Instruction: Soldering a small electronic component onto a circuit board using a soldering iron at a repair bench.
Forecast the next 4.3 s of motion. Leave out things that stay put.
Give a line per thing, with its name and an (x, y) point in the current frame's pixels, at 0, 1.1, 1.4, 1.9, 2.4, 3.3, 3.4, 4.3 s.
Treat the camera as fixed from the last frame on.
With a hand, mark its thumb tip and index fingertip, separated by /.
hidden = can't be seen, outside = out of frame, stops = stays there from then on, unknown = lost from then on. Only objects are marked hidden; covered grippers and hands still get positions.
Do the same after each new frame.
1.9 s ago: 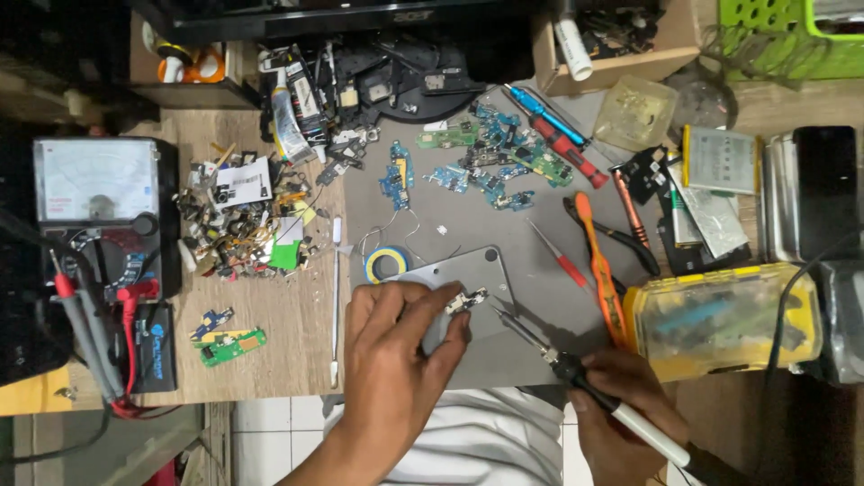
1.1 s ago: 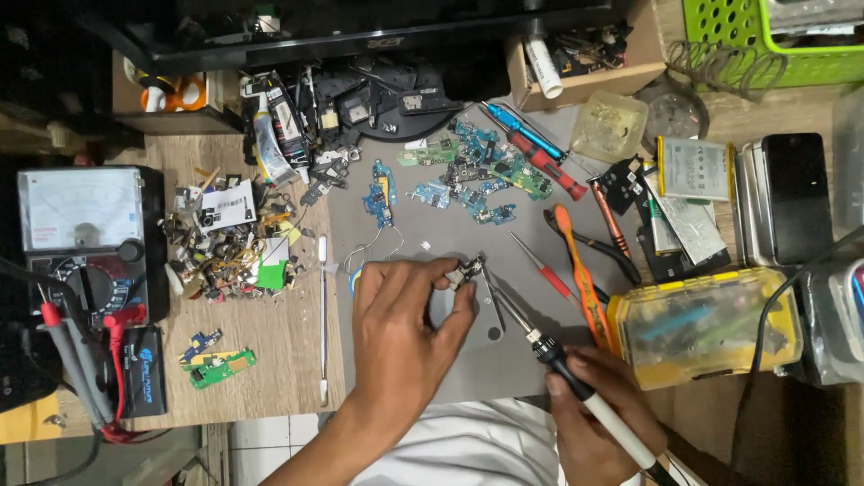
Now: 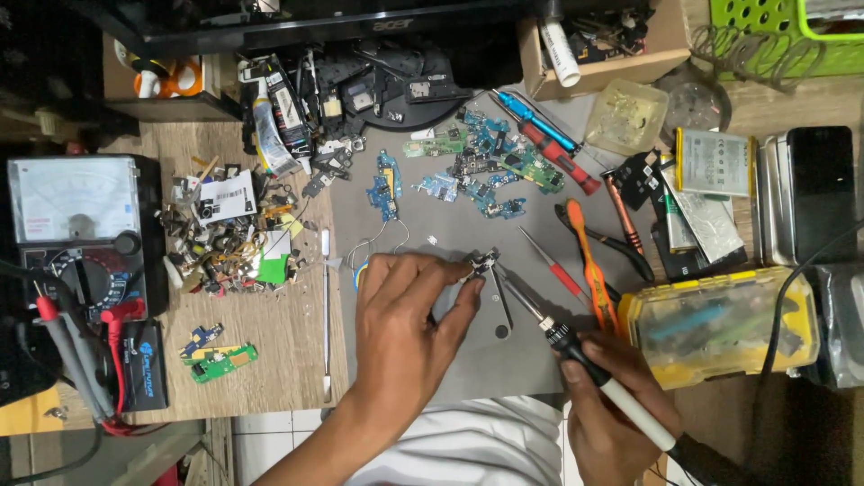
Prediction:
soldering iron with black and white handle: (589, 367) (590, 364) (590, 364) (593, 394) (579, 407) stops
small black and silver circuit board: (481, 265) (491, 264) (487, 262) (485, 277) (498, 293) stops
left hand: (477, 282)/(471, 276) (480, 287)/(480, 269) (474, 282)/(473, 262) (478, 298)/(475, 286) (484, 313)/(487, 305) (482, 315)/(488, 309) (482, 316)/(488, 309) (482, 313)/(487, 302)
right hand: (570, 361)/(586, 347) (575, 364)/(591, 352) (576, 364)/(588, 352) (577, 386)/(596, 372) (564, 398)/(585, 388) (561, 395)/(583, 387) (558, 397)/(580, 386) (552, 399)/(570, 390)

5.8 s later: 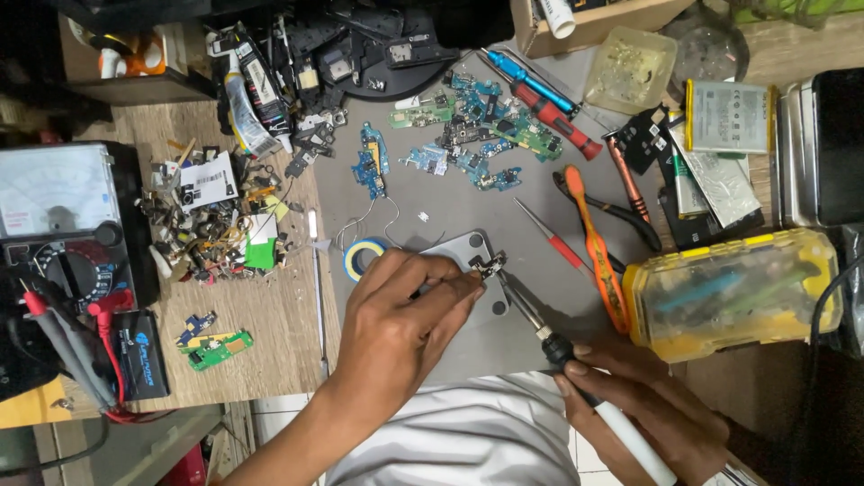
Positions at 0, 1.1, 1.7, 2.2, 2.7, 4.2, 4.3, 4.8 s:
soldering iron with black and white handle: (578, 383) (574, 388) (585, 380) (585, 374) (591, 372) (577, 381) (576, 380) (567, 383)
right hand: (556, 383)/(565, 358) (552, 390)/(564, 370) (568, 372)/(587, 360) (571, 367)/(588, 353) (580, 364)/(592, 349) (553, 386)/(570, 367) (555, 386)/(571, 370) (547, 389)/(553, 380)

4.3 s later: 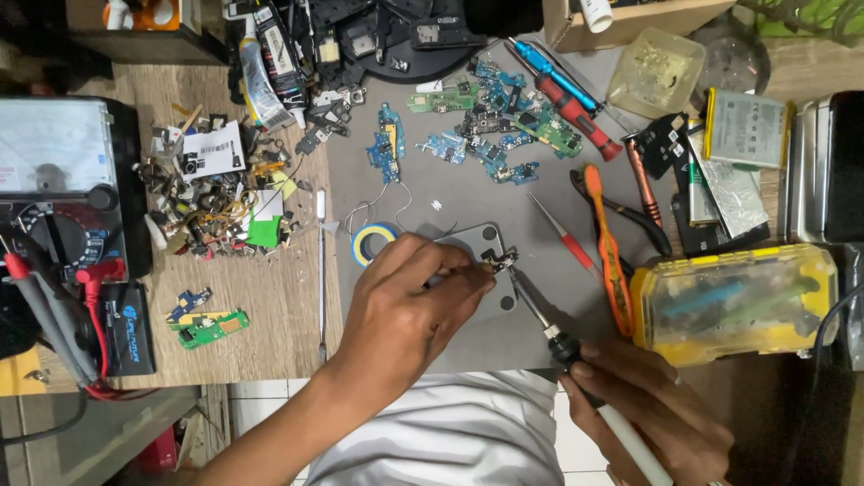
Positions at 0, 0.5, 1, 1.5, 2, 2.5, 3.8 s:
soldering iron with black and white handle: (583, 379) (576, 382) (570, 382) (572, 383) (581, 385) (611, 381) (587, 377)
right hand: (560, 384)/(580, 369) (554, 386)/(562, 378) (546, 391)/(562, 380) (547, 391)/(565, 379) (559, 385)/(578, 377) (604, 381)/(622, 366) (577, 376)/(593, 357)

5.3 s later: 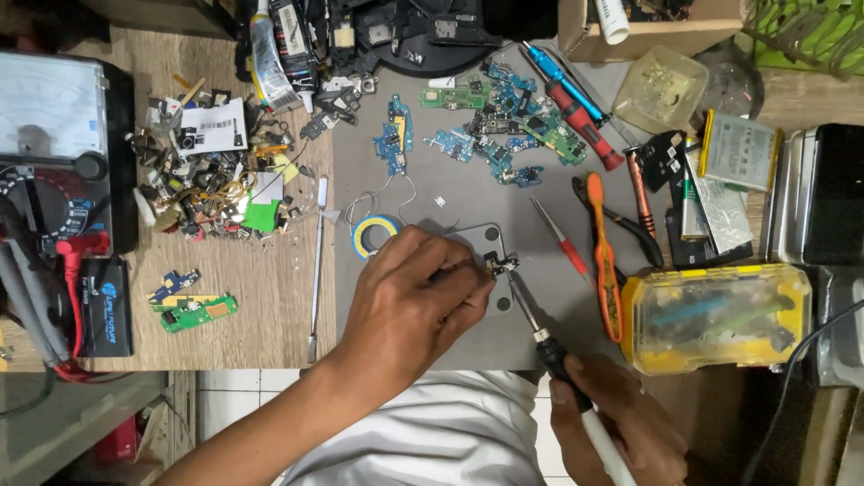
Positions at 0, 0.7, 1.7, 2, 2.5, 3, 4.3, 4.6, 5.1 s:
right hand: (558, 379)/(575, 363) (561, 383)/(573, 364) (560, 378)/(571, 364) (565, 379)/(574, 365) (575, 383)/(585, 363) (572, 378)/(580, 363) (562, 380)/(575, 363) (556, 381)/(567, 369) (572, 397)/(594, 374)

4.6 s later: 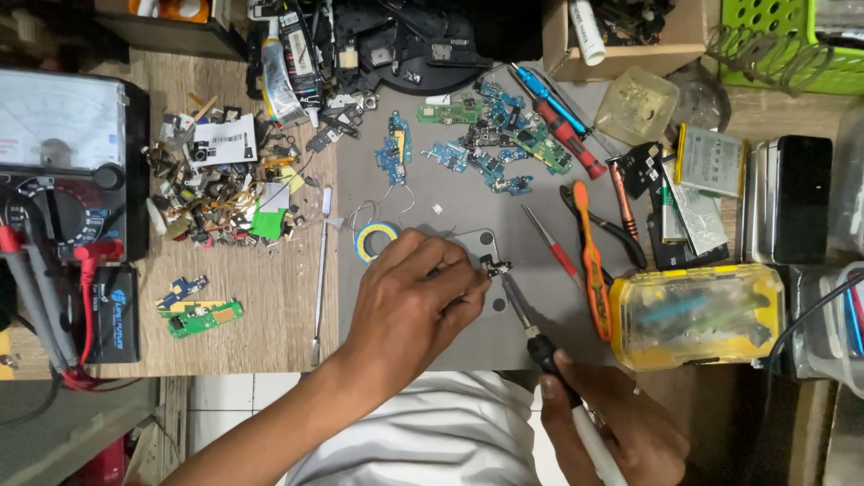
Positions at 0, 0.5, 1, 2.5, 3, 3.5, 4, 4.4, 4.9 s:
soldering iron with black and white handle: (560, 379) (575, 388) (570, 382) (567, 373) (566, 374) (613, 376) (601, 383) (596, 372) (619, 365)
small black and silver circuit board: (494, 266) (495, 263) (495, 262) (494, 262) (494, 262) (494, 262) (483, 261) (471, 267) (467, 267)
left hand: (486, 278)/(476, 286) (488, 277)/(483, 279) (485, 276)/(482, 278) (486, 271)/(473, 279) (486, 274)/(476, 279) (486, 284)/(486, 284) (476, 281)/(476, 276) (460, 303)/(457, 281) (403, 221)/(413, 225)
right hand: (550, 373)/(560, 361) (566, 393)/(586, 369) (563, 385)/(577, 363) (551, 372)/(563, 348) (549, 372)/(564, 353) (604, 379)/(618, 356) (592, 382)/(610, 361) (586, 376)/(600, 349) (633, 368)/(611, 356)

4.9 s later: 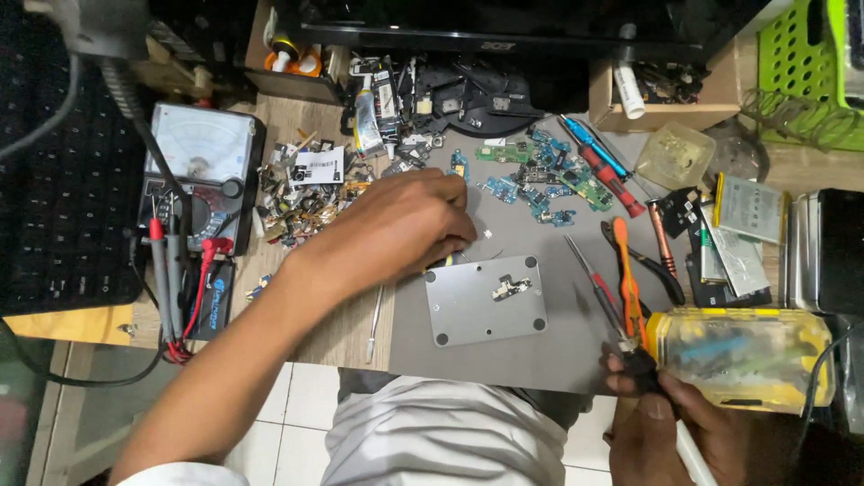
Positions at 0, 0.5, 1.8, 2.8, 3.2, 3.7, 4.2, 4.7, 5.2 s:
soldering iron with black and white handle: (653, 392) (672, 404) (655, 405) (611, 392) (605, 392) (601, 390) (597, 387) stops
narrow circuit board with yellow strip: (460, 170) (462, 179) hidden (471, 205) stops
left hand: (460, 241)/(468, 245) (446, 178)/(449, 177) (477, 237)/(476, 235) (499, 318)/(507, 300) (501, 305)/(504, 296) (497, 294)/(497, 297) (499, 298)/(493, 297) stops
right hand: (668, 396)/(645, 383) (737, 352)/(695, 350) (657, 413)/(657, 389) (599, 386)/(607, 379) (591, 385)/(601, 375) (586, 387)/(595, 374) (580, 385)/(590, 370) stops

